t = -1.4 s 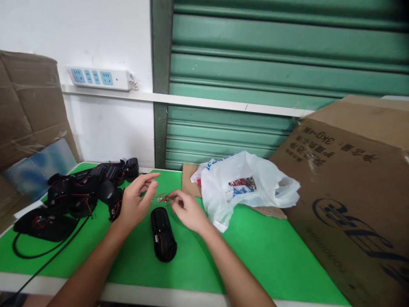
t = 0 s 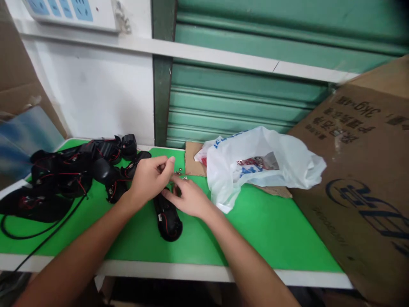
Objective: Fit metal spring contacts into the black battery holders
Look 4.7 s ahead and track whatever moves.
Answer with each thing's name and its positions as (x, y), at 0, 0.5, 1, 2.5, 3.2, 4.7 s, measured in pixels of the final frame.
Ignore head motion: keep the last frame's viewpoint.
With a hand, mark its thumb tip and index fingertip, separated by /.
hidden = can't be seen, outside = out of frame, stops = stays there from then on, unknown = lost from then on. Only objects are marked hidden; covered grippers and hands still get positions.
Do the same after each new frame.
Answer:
black battery holder with red wire: (168, 217) (169, 221) (188, 184) (176, 174) (177, 174) (173, 172)
left hand: (174, 158)/(168, 176) (169, 162)/(169, 174) (187, 183)/(187, 169) (179, 177)/(178, 164) (173, 171)/(175, 156) (172, 162)/(168, 155)
right hand: (164, 193)/(164, 187) (162, 199)/(163, 193) (186, 168)/(187, 161) (181, 176)/(180, 171) (180, 174)/(181, 166) (179, 174)/(179, 164)

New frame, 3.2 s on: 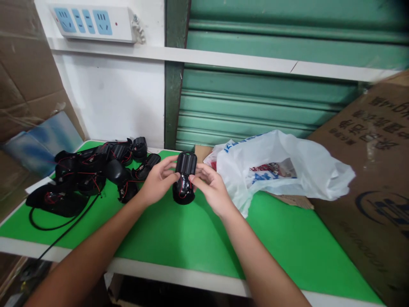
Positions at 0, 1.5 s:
left hand: (181, 174)/(183, 159) (180, 164)/(176, 158)

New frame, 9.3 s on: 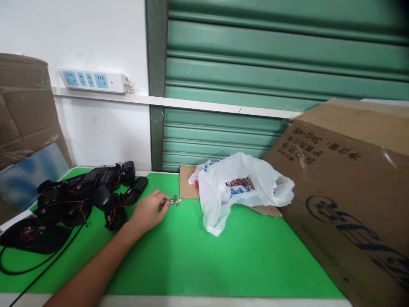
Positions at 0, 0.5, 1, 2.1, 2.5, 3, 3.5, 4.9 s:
black battery holder with red wire: hidden hidden hidden (166, 232) (163, 203) (156, 194) (160, 190) (158, 202)
left hand: (167, 202)/(169, 202) (167, 202)/(170, 203) (166, 193)/(170, 193) (169, 192)/(175, 196) (164, 187)/(175, 188) (150, 181)/(164, 177) (153, 179)/(162, 176) (160, 191)/(177, 202)

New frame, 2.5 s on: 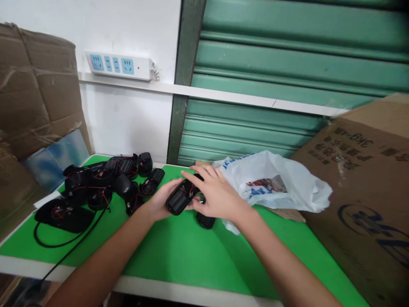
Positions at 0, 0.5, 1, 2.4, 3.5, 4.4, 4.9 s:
black battery holder with red wire: (183, 195) (175, 186) (179, 182) (178, 194) (177, 193) (179, 196) (183, 199)
left hand: (184, 180)/(195, 182) (169, 173)/(183, 170) (173, 171)/(180, 168) (180, 183)/(197, 195) (176, 179)/(182, 171) (176, 173)/(179, 170) (178, 176)/(182, 171)
right hand: (191, 199)/(183, 174) (198, 186)/(188, 185) (182, 198)/(189, 184) (192, 205)/(190, 176) (193, 191)/(191, 182) (190, 190)/(191, 188) (192, 189)/(195, 186)

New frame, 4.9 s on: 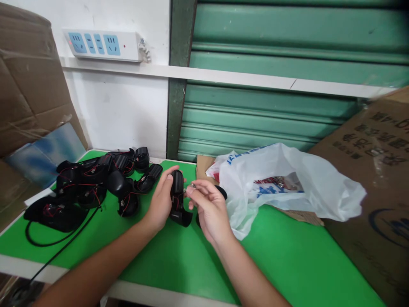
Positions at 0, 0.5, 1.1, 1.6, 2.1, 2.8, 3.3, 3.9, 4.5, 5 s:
single metal spring contact: (189, 189) (180, 188) (179, 191) (181, 194) (178, 195) (178, 194) (178, 194) (178, 194) (179, 193) hidden
right hand: (187, 189)/(191, 184) (187, 192)/(176, 184) (185, 193)/(174, 192) (186, 195)/(182, 186) (183, 195)/(176, 197) (184, 196)/(175, 195) (184, 195)/(174, 194) (183, 196)/(173, 194) (183, 196)/(176, 193) (183, 197)/(172, 191)

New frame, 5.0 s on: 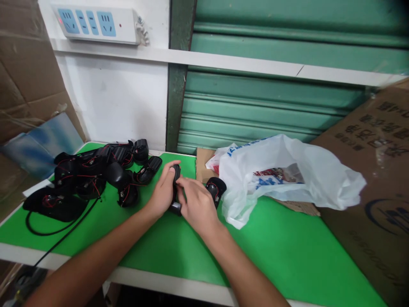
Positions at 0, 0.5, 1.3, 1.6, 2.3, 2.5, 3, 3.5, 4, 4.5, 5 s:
black battery holder with red wire: (175, 188) (177, 184) (187, 179) (187, 179) (184, 180) (184, 181) (185, 181) (186, 178) stops
left hand: (173, 166)/(180, 163) (174, 158)/(179, 152) (189, 179)/(184, 156) (189, 179)/(184, 156) (188, 183)/(186, 163) (189, 183)/(186, 162) (190, 182)/(188, 161) (190, 179)/(187, 160) stops
right hand: (182, 187)/(171, 182) (192, 175)/(195, 168) (194, 174)/(199, 160) (195, 176)/(200, 158) (189, 181)/(186, 180) (188, 181)/(186, 179) (189, 179)/(186, 179) stops

